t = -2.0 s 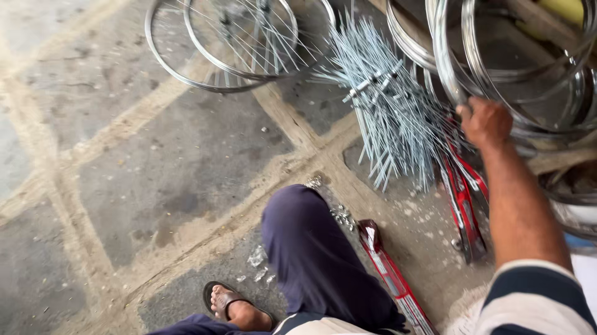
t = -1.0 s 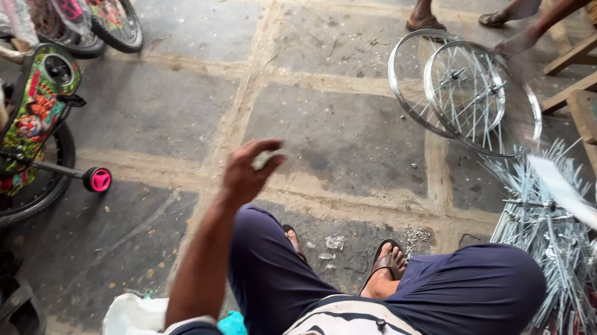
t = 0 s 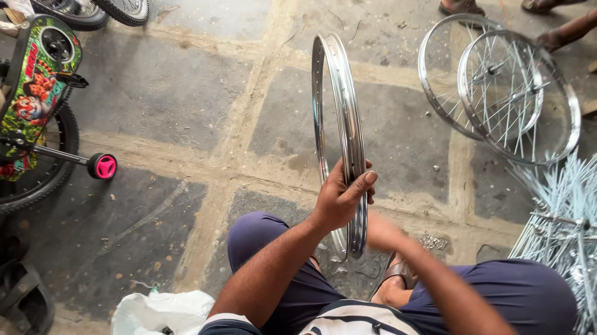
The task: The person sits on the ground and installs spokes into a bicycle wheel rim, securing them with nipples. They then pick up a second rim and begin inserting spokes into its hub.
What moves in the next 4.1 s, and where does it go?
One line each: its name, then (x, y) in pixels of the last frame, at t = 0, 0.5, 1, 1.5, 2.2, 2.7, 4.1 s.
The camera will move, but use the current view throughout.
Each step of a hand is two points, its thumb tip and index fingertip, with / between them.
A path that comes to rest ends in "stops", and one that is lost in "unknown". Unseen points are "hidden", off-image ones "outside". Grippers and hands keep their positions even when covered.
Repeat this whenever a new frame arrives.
bare chrome bicycle rim: (340, 145) (331, 131) (346, 128) (381, 114) (308, 150) (311, 148) (348, 135)
wheel hub with loose silver spokes: (562, 221) (562, 221) (562, 221) (562, 221) (562, 221) (547, 224) outside
left hand: (370, 175)/(369, 166) (360, 170)/(360, 155) (371, 174)/(369, 164) (399, 170)/(398, 172) (326, 225)/(323, 221) (325, 228)/(323, 218) (546, 201)/(545, 157)
right hand: (356, 224)/(351, 213) (351, 247)/(353, 221) (352, 235)/(355, 218) (406, 261)/(416, 240) (482, 290)/(499, 294) (501, 222)/(533, 227) outside

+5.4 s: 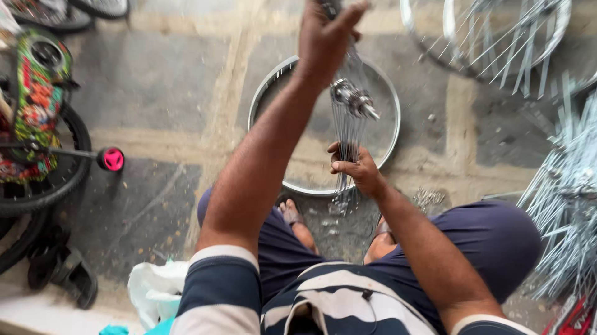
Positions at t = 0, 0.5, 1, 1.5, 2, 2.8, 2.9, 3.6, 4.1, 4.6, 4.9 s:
wheel hub with loose silver spokes: (353, 98) (310, 116) (319, 110) (323, 98) (325, 98) (324, 96) (325, 96) (328, 93) (329, 95) (326, 90) (326, 88)
left hand: (358, 6)/outside (291, 89)/(291, 91) (311, 90)/(303, 102) (328, 142)/(318, 122) (327, 145)/(327, 143) (322, 141)/(321, 139) (320, 142)/(319, 140) (314, 136)/(311, 133) (323, 138)/(319, 134) (336, 133)/(323, 134) (334, 135)/(322, 130)
right hand: (335, 162)/(331, 150) (338, 165)/(343, 155) (326, 168)/(331, 171) (314, 180)/(319, 171) (327, 125)/(328, 126) (330, 121)/(330, 125) (332, 123)/(333, 127) (317, 127)/(320, 132) (321, 129)/(322, 130) (333, 109)/(336, 109) (329, 113)/(333, 111)

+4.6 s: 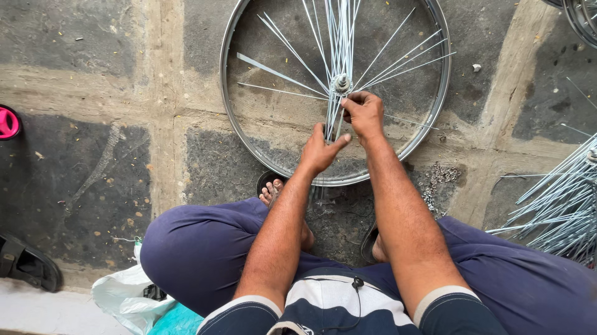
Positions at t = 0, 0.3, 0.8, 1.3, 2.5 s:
left hand: (346, 139)/(326, 130) (343, 142)/(325, 124) (331, 142)/(319, 111) (328, 144)/(322, 113) (320, 129)/(318, 115)
right hand: (344, 101)/(348, 97) (338, 110)/(342, 99) (341, 111)/(340, 101) (331, 120)/(339, 108) (331, 120)/(335, 115)

